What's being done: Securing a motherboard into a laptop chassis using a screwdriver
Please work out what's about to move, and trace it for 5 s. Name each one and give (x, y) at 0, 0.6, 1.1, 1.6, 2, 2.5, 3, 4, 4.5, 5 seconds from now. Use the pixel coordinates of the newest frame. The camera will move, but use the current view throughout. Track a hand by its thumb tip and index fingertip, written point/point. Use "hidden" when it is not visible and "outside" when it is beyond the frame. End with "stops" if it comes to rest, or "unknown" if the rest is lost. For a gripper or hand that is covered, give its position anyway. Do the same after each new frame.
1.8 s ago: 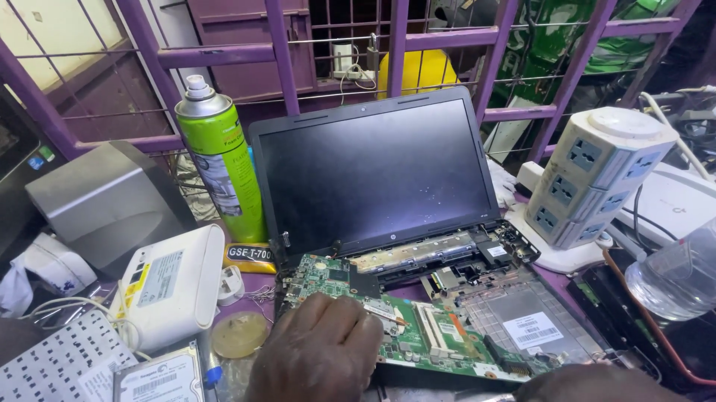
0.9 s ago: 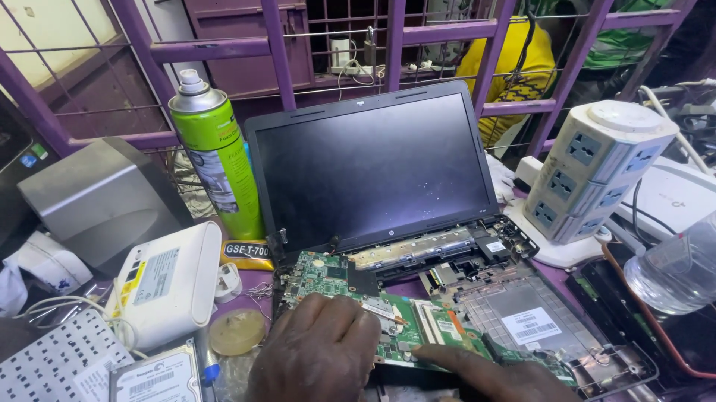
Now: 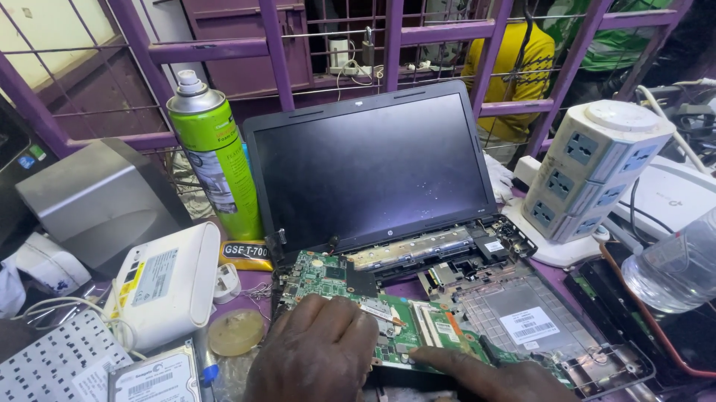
green laptop motherboard: (407, 326) (408, 325) (408, 329) (410, 330) (412, 330) (408, 332) (406, 339) (400, 348) stops
dark-handled screwdriver: hidden hidden hidden outside (487, 390) (469, 377) (478, 393) (490, 373) outside outside
left hand: (436, 394)/(365, 349) (420, 396)/(372, 346) (402, 395)/(370, 323) outside/(372, 319) outside/(376, 311) outside/(374, 304) outside/(375, 306) outside/(380, 309) stops
right hand: outside/(413, 351) outside/(411, 353) outside/(409, 371) outside/(413, 390) (565, 371)/(507, 374) (517, 355)/(466, 362) (541, 385)/(482, 355) (562, 364)/(497, 336) outside/(504, 373) outside/(517, 401)

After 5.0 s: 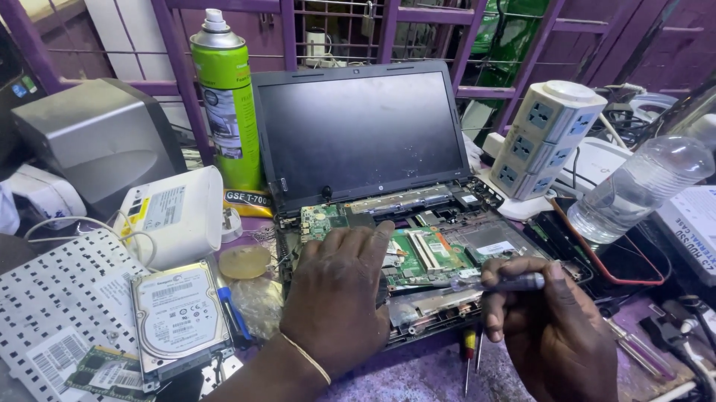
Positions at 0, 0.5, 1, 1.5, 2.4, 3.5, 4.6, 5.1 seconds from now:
dark-handled screwdriver: (497, 283) (497, 281) (493, 288) (497, 289) (533, 293) (502, 267) (551, 281) (540, 282)
right hand: (550, 268)/(501, 271) (549, 265)/(507, 267) (547, 277)/(501, 279) (554, 278)/(493, 283) (593, 287)/(531, 289) (547, 241)/(490, 261) (608, 260)/(545, 278) (595, 263)/(536, 283)

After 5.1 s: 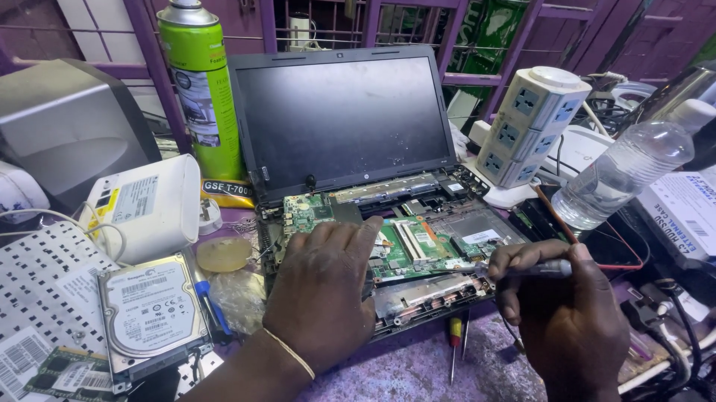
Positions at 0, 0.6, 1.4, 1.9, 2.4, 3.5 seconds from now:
dark-handled screwdriver: (524, 269) (508, 260) (546, 274) (542, 274) (542, 262) (693, 297)
left hand: (358, 298)/(378, 216) (362, 297)/(379, 218) (368, 301)/(377, 220) (369, 301)/(378, 221) (370, 301)/(378, 221) (362, 302)/(379, 248)
right hand: (578, 249)/(520, 270) (564, 234)/(502, 244) (608, 250)/(543, 271) (599, 251)/(537, 273) (596, 236)/(538, 251) outside/(654, 279)

